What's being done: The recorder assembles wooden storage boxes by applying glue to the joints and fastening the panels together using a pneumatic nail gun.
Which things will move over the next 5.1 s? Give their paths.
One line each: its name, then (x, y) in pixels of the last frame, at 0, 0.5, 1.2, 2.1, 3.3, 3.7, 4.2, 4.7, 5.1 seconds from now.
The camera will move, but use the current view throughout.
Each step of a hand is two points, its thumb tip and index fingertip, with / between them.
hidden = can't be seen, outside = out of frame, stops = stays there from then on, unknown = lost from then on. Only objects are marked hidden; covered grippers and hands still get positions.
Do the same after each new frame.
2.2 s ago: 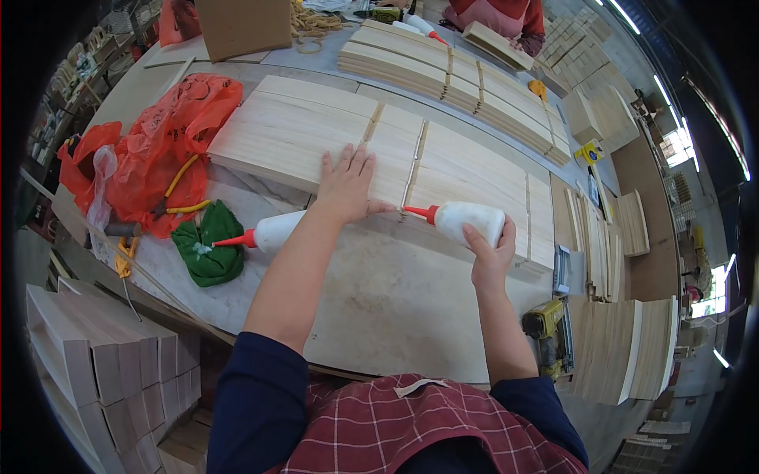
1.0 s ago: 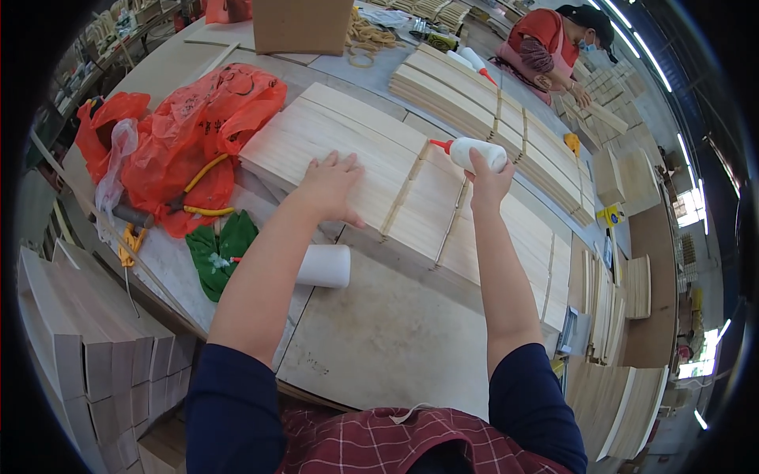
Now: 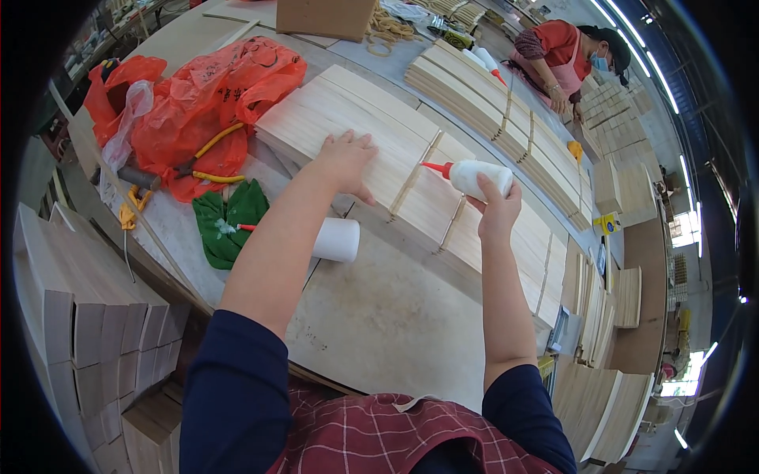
white glue bottle with red nozzle: (477, 178) (477, 188) (458, 225) (480, 266) (177, 213) (176, 220) (181, 223) (160, 203) (166, 208)
left hand: (365, 206)/(372, 148) (366, 206)/(373, 148) (366, 206)/(373, 148) (398, 220)/(395, 171) (200, 226)/(167, 208) (183, 237)/(164, 207) (177, 228)/(192, 208) (165, 214)/(176, 191) (181, 223)/(194, 200)
right hand: (480, 173)/(499, 172) (480, 186)/(501, 185) (459, 227)/(489, 214) (493, 271)/(465, 257) (437, 347)/(427, 342) unknown

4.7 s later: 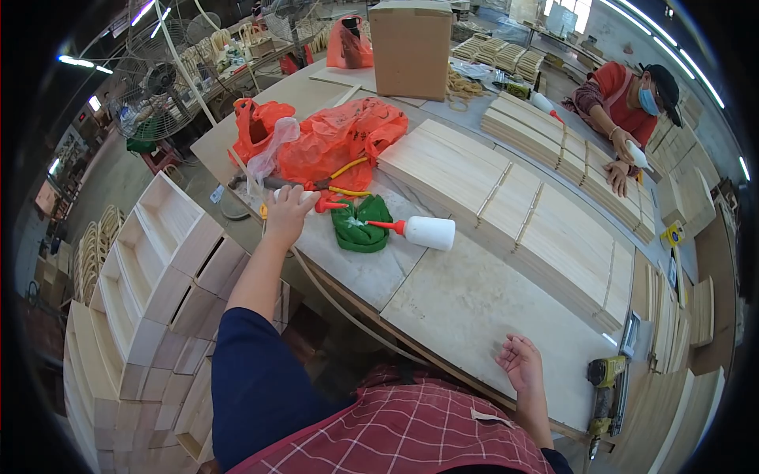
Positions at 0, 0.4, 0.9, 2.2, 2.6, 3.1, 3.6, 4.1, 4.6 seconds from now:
white glue bottle with red nozzle: (304, 201) (304, 210) (302, 219) stops
grooved foldable wooden panel: (538, 256) (538, 256) (538, 256) (559, 245) (585, 250) (573, 314) (559, 318) (542, 310) (502, 305)
left hand: (305, 211)/(318, 195) (314, 223)/(328, 208) (381, 229)/(383, 188) (466, 194)/(454, 195) (471, 182)/(476, 185) (511, 267)/(502, 212) (486, 284)/(518, 254) (462, 278)/(494, 256) (524, 355)/(552, 320)

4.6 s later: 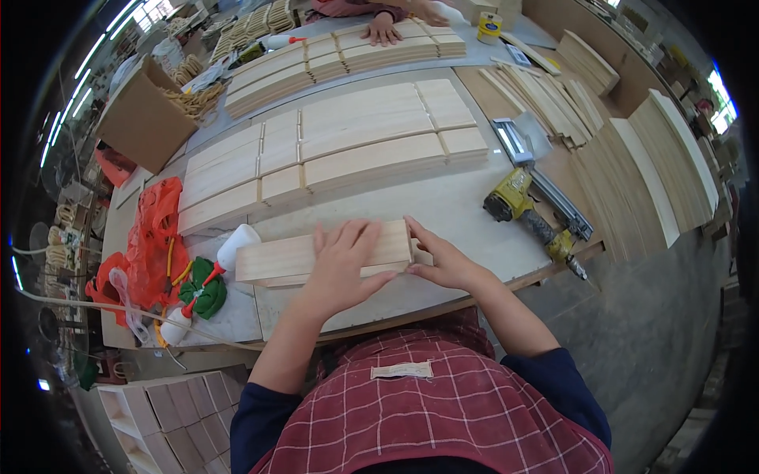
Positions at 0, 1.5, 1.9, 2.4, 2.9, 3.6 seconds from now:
yellow-green pneumatic nail gun: (530, 212) (530, 212) (530, 212) (530, 212) (521, 203) (481, 210)
left hand: (384, 273)/(376, 222) (402, 271)/(399, 227) (405, 270)/(400, 228) (407, 269)/(402, 229) stops
right hand: (409, 272)/(408, 216) (451, 246)/(454, 208) (468, 215)/(470, 216) (404, 231)/(412, 241) (530, 220)/(545, 189) (520, 229)/(519, 216)

